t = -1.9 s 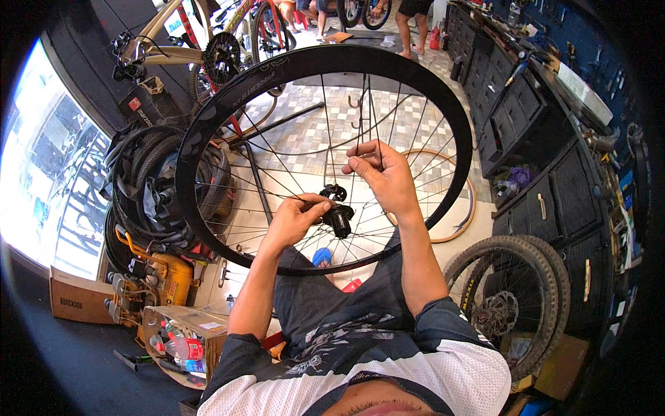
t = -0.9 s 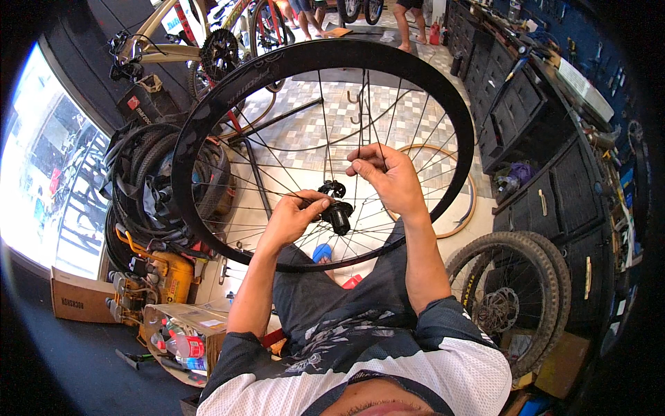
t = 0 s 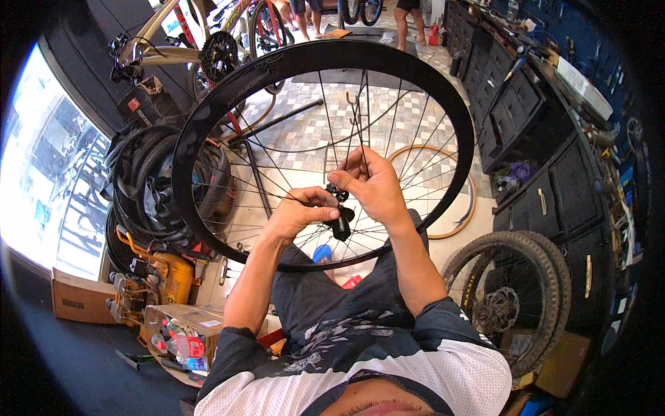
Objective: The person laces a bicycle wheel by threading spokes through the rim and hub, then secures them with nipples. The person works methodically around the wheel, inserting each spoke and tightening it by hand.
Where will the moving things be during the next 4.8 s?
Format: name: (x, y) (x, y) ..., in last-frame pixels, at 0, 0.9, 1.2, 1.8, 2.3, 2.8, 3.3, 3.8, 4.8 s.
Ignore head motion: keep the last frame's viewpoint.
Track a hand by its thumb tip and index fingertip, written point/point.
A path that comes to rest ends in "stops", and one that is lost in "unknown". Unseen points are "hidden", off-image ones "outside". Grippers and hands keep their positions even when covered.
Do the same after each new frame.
thin black spoke: (349, 148) (347, 156) (348, 156) (348, 156) (351, 158) (351, 154) (387, 218) (371, 245) hidden
left hand: (337, 215)/(335, 204) (337, 223)/(337, 212) (338, 220)/(335, 213) (338, 222)/(336, 213) (337, 221)/(336, 212) (335, 220)/(334, 211) (329, 200)/(332, 200) stops
right hand: (329, 177)/(342, 169) (340, 162)/(348, 159) (337, 162)/(350, 161) (337, 162)/(348, 160) (350, 165)/(342, 159) (346, 173)/(346, 168) (388, 235)/(381, 202) (360, 260)/(346, 234) (326, 230)/(329, 219)

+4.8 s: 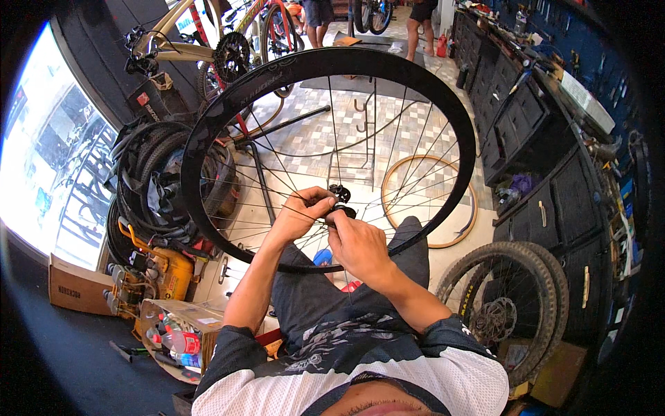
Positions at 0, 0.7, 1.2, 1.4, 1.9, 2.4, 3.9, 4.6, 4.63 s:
thin black spoke: hidden (342, 226) (365, 174) (374, 153) (351, 164) (349, 164) (340, 226) (333, 227) (332, 227)
left hand: (333, 201)/(335, 199) (330, 196)/(332, 195) (328, 198)/(332, 198) (330, 196)/(333, 191) (326, 196)/(332, 190) (324, 196)/(330, 189) (323, 183)/(323, 180) (329, 194)/(329, 188) (328, 194)/(329, 188)
right hand: (330, 231)/(333, 220) (336, 243)/(342, 236) (327, 213)/(338, 200) (378, 175)/(371, 161) (360, 185)/(352, 181) (359, 182)/(347, 177) (352, 249)/(340, 239) (342, 256)/(332, 246) (342, 255)/(332, 245)

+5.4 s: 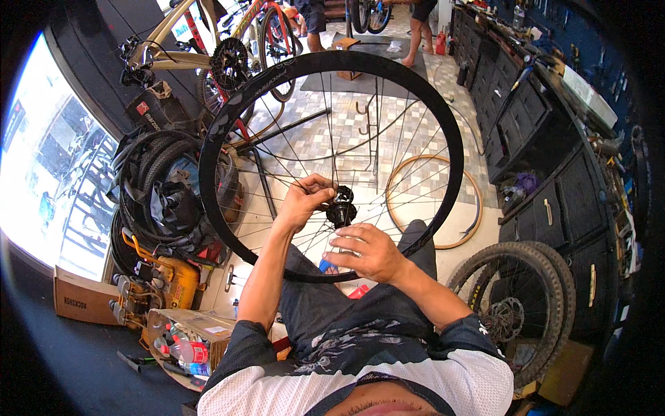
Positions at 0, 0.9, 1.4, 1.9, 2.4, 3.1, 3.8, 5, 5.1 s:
black deep-rim bicycle wheel: (342, 202) (342, 201) (341, 202) (340, 201) (343, 203) (343, 208) (339, 208) (338, 220) (339, 222)
thin black spoke: hidden hidden (336, 163) (331, 117) (339, 144) (333, 143) (322, 146) (316, 144) (316, 146)
left hand: (332, 191)/(332, 187) (329, 189)/(328, 187) (329, 191)/(329, 187) (333, 194)/(333, 190) (333, 197)/(335, 192) (334, 202)/(335, 198) (302, 188)/(309, 185) (283, 96)/(293, 94) (282, 98)/(293, 95)
right hand: (344, 259)/(327, 257) (401, 207)/(398, 200) (328, 126)/(328, 115) (322, 112)/(323, 86) (347, 113)/(325, 102) (321, 130)/(306, 121) (327, 154)/(324, 148) (321, 157)/(319, 132) (322, 160)/(320, 136)

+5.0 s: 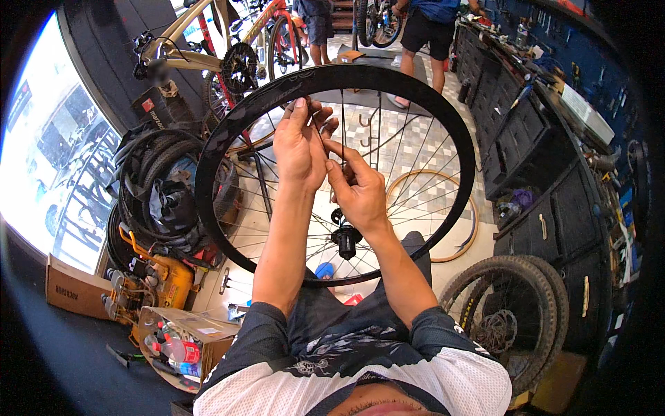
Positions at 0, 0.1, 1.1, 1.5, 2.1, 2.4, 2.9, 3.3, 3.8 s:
right hand: (329, 163)/(328, 140) (329, 167)/(329, 144) (331, 169)/(334, 153) (332, 166)/(336, 155) (336, 172)/(338, 159) stops

